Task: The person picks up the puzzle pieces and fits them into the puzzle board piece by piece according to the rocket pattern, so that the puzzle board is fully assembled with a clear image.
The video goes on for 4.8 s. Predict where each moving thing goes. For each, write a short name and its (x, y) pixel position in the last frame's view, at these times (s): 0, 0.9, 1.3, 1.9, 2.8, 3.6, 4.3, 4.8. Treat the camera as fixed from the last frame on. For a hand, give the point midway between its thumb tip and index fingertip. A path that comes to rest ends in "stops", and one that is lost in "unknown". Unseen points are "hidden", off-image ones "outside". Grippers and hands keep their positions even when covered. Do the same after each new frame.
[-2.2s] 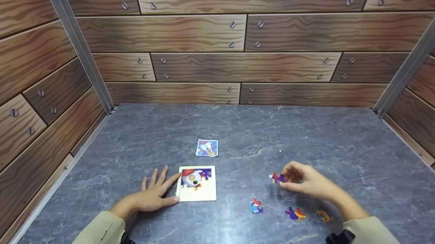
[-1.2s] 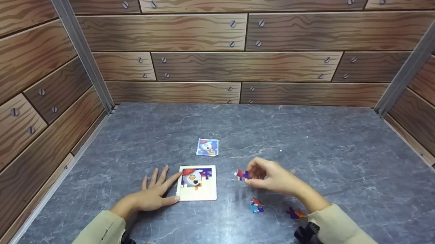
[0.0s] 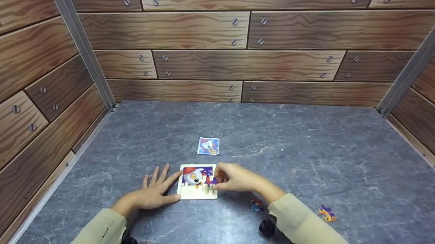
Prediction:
right hand: (222, 185) (218, 182) (213, 182) (212, 182) (220, 181) (245, 184) (262, 198) (264, 208)

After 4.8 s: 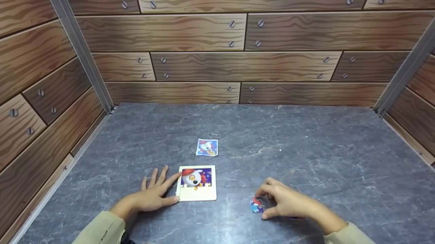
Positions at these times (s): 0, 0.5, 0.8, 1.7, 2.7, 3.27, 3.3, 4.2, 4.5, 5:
light blue and red puzzle piece: (256, 206) (255, 207) (256, 207) (239, 195) (214, 193) (200, 191) (199, 191) (181, 189) (182, 189) (184, 192)
right hand: (263, 208) (264, 208) (265, 209) (249, 197) (225, 197) (211, 195) (210, 194) (194, 191) (195, 191) (198, 195)

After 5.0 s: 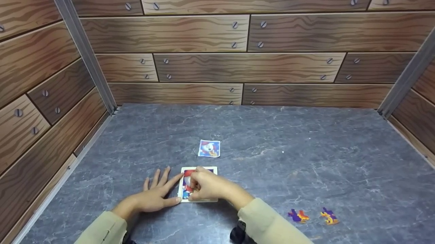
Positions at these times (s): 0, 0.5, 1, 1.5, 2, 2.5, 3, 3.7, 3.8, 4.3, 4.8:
right hand: (199, 196) (196, 195) (195, 192) (196, 189) (206, 190) (222, 190) (239, 190) (267, 189) (271, 189) (289, 197) (304, 210)

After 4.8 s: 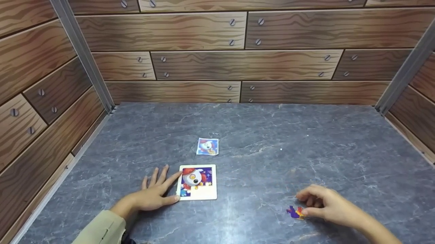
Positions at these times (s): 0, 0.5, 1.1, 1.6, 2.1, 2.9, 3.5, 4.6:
purple, red and orange puzzle piece: (296, 212) (296, 212) (295, 213) (293, 210) (284, 199) (247, 192) (224, 189) (199, 189)
right hand: (302, 206) (304, 215) (302, 215) (301, 212) (292, 203) (256, 196) (234, 193) (211, 192)

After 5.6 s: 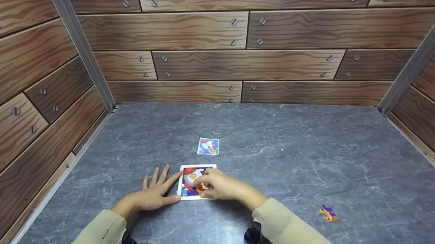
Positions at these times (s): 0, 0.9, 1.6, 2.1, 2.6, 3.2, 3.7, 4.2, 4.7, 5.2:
right hand: (204, 193) (205, 193) (207, 190) (219, 190) (241, 187) (280, 188) (311, 194) (333, 206) (336, 217) (337, 217)

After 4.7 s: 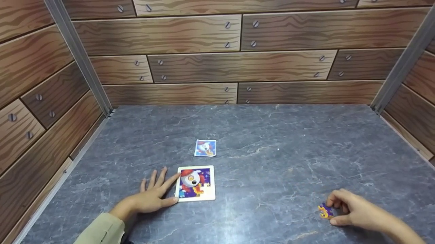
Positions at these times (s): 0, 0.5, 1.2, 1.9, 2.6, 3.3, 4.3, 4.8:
purple and yellow puzzle piece: (326, 211) (326, 213) (316, 201) (293, 193) (267, 189) (235, 183) (205, 190) (205, 190)
right hand: (332, 214) (332, 214) (323, 205) (300, 198) (274, 193) (244, 188) (216, 193) (214, 191)

